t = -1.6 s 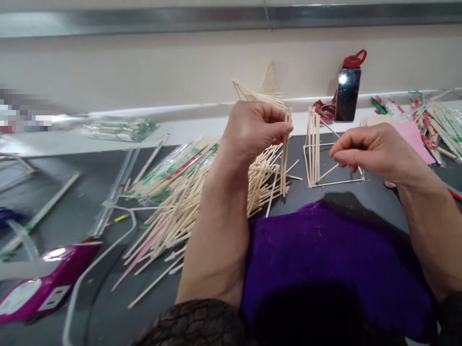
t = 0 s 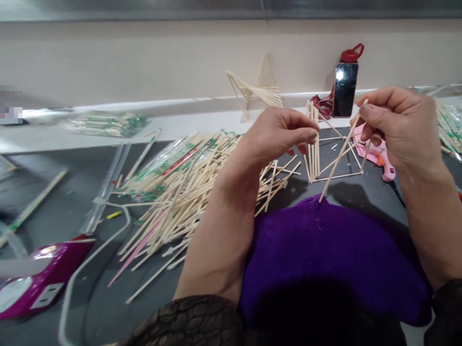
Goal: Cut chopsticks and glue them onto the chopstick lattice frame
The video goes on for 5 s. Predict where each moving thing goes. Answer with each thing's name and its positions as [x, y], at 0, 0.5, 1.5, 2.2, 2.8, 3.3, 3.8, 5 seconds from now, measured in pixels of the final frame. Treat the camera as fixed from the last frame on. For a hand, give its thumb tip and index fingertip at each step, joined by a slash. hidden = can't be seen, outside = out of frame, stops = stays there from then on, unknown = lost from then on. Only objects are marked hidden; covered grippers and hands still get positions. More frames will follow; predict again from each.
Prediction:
plain wooden chopstick: [343, 151] [361, 107] [302, 156] [272, 205] [277, 223] stops
glue-tipped wooden chopstick: hidden hidden [264, 186] [222, 149] [274, 208] [249, 234] [282, 191] [264, 201]
chopstick with glue on both ends: hidden hidden hidden [248, 111] [290, 163] [356, 187] [341, 198] [337, 203]
left hand: [223, 142]/[226, 141] [246, 160]/[241, 159] [183, 179]/[176, 183] [128, 141]/[133, 153] [192, 200]/[187, 216] [186, 223]/[180, 241] [201, 182]/[201, 171] [262, 197]/[252, 197]
right hand: [262, 113]/[262, 112] [304, 77]/[303, 81] [262, 109]/[266, 116] [197, 184]/[192, 173] [218, 172]/[207, 169] [266, 194]/[267, 203] [233, 176]/[232, 179] [257, 172]/[245, 172]

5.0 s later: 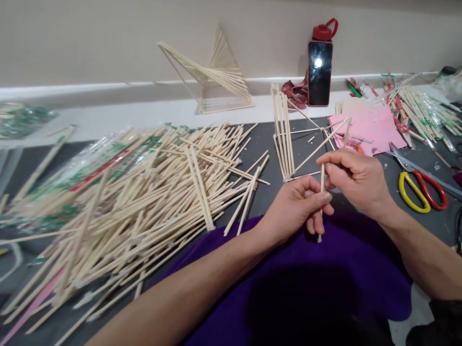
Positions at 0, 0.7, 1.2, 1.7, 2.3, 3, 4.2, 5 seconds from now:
chopstick with glue on both ends: [321, 202] [332, 212] [335, 213] [328, 211] [321, 189] [293, 154] [320, 178] [302, 150]
left hand: [242, 198]/[231, 199] [243, 200]/[242, 206] [241, 197]/[245, 205] [241, 198]/[241, 206] [229, 182]/[232, 191] [190, 143]/[194, 151] [221, 192]/[230, 197] [219, 185]/[226, 183]
right hand: [235, 170]/[221, 171] [248, 166]/[237, 166] [247, 164]/[246, 165] [239, 169]/[233, 171] [243, 169]/[239, 171] [217, 191]/[214, 193] [216, 201]/[217, 208] [211, 198]/[211, 206]

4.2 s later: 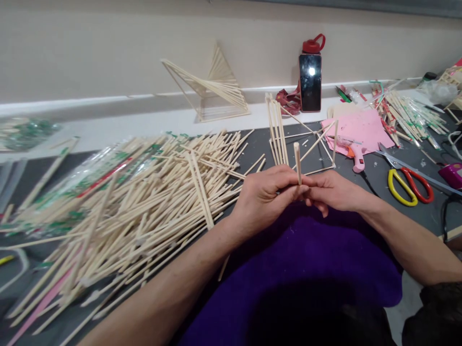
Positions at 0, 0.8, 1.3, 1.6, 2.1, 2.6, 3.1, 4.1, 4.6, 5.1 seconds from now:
chopstick with glue on both ends: [299, 171] [278, 146] [274, 144] [272, 145] [279, 152] [281, 152] [284, 156] [298, 163] [287, 164] [277, 163]
left hand: [213, 188]/[221, 192] [209, 180]/[216, 179] [207, 174]/[211, 169] [206, 171]/[196, 175] [208, 173]/[205, 176] [206, 170]/[204, 171] [209, 175]/[208, 175] [213, 177]/[212, 176] [207, 176]/[208, 178] [203, 174]/[204, 177]
right hand: [210, 198]/[210, 204] [203, 194]/[205, 201] [204, 188]/[205, 196] [202, 187]/[201, 193] [204, 190]/[210, 198] [208, 183]/[209, 195] [209, 194]/[211, 202] [273, 122]/[266, 129] [258, 105]/[254, 107] unknown

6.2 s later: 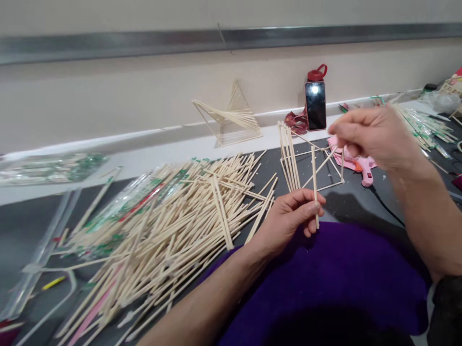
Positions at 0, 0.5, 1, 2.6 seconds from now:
chopstick with glue on both ends: [315, 187] [311, 179] [304, 177] [299, 119]
left hand: [231, 204]/[230, 205] [226, 198]/[224, 200] [225, 197]/[222, 199] [203, 179]/[203, 189]
right hand: [237, 131]/[242, 144] [213, 148]/[212, 155] [207, 149]/[205, 154] [222, 111]/[224, 123]

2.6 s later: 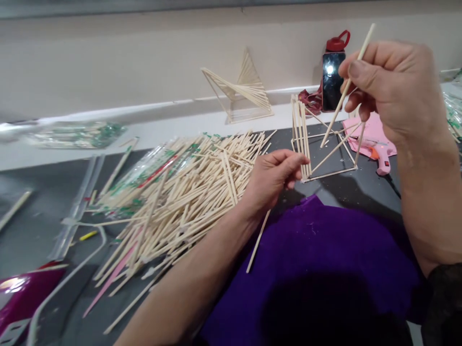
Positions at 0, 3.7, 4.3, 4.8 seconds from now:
plain wooden chopstick: [261, 234] [261, 234] [260, 210] [279, 207]
chopstick with glue on both ends: [349, 85] [295, 119] [284, 138] [287, 145]
left hand: [214, 159]/[213, 170] [216, 163]/[219, 156] [184, 207]/[175, 211] [173, 188]/[172, 194]
right hand: [246, 75]/[247, 91] [219, 124]/[210, 105] [208, 141]/[190, 125] [207, 144]/[188, 129]

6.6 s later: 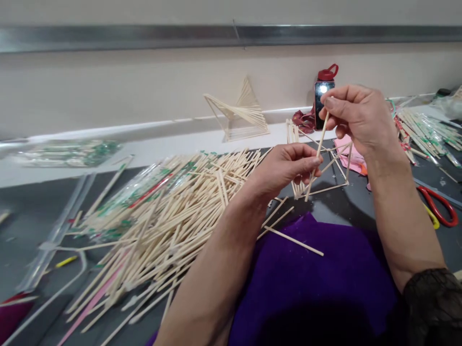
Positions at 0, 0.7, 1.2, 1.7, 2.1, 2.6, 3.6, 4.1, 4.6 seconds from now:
short wooden chopstick: [318, 154] [307, 153] [303, 149] [305, 139] [293, 149] [292, 158] [285, 161] [287, 165] [288, 167]
left hand: [231, 165]/[226, 167] [227, 150]/[218, 155] [220, 145]/[216, 152] [195, 141]/[193, 148] [209, 161]/[207, 159] [212, 161]/[212, 161] [216, 168]/[215, 170] stops
right hand: [225, 103]/[229, 108] [213, 125]/[218, 133] [220, 117]/[220, 130] [218, 128]/[220, 133] [215, 144]/[211, 148] [210, 150]/[210, 148] [211, 151]/[210, 153] stops

